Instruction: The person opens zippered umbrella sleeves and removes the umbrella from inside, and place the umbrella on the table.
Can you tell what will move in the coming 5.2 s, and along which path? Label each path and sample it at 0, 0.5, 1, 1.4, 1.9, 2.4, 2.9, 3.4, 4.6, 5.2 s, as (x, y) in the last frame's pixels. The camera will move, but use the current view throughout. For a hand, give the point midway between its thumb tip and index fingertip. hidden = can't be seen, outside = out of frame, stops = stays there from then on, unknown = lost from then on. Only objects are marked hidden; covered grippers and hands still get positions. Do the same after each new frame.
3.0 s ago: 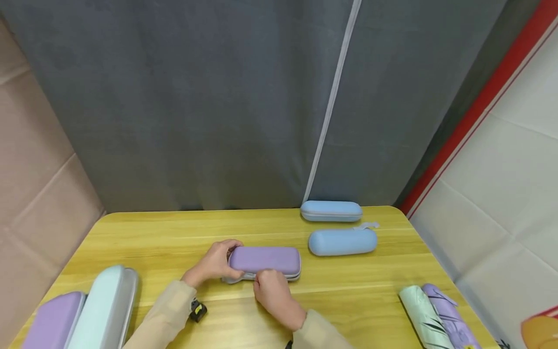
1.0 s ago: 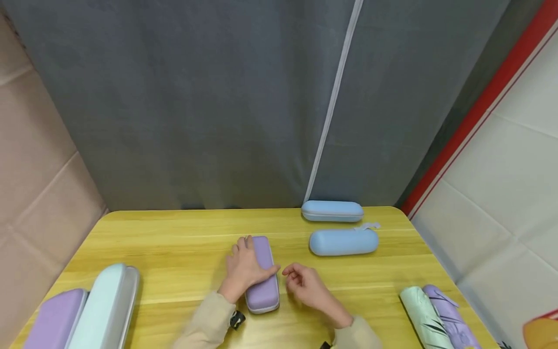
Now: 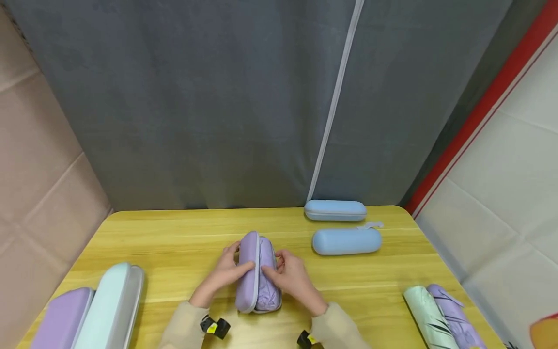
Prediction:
purple zippered umbrella case: (251, 272) (246, 273) (247, 273) (248, 273) (243, 273) (218, 284) (189, 296) (172, 299) (160, 299) (160, 299)
plain purple folded umbrella: (268, 277) (263, 274) (264, 274) (264, 275) (272, 267) (302, 282) (343, 304) (390, 314) (401, 318) (400, 321)
left hand: (245, 255) (239, 257) (240, 257) (240, 257) (230, 258) (200, 268) (173, 277) (162, 281) (219, 268) unknown
right hand: (267, 265) (260, 265) (260, 265) (258, 265) (271, 260) (302, 273) (344, 293) (395, 309) (395, 294) unknown

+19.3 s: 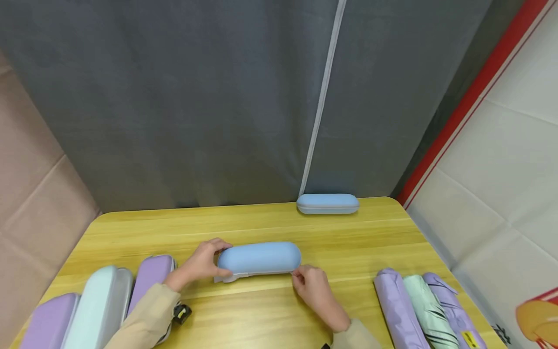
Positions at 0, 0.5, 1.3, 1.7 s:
right hand: (293, 280) (268, 283) (274, 257) (287, 268)

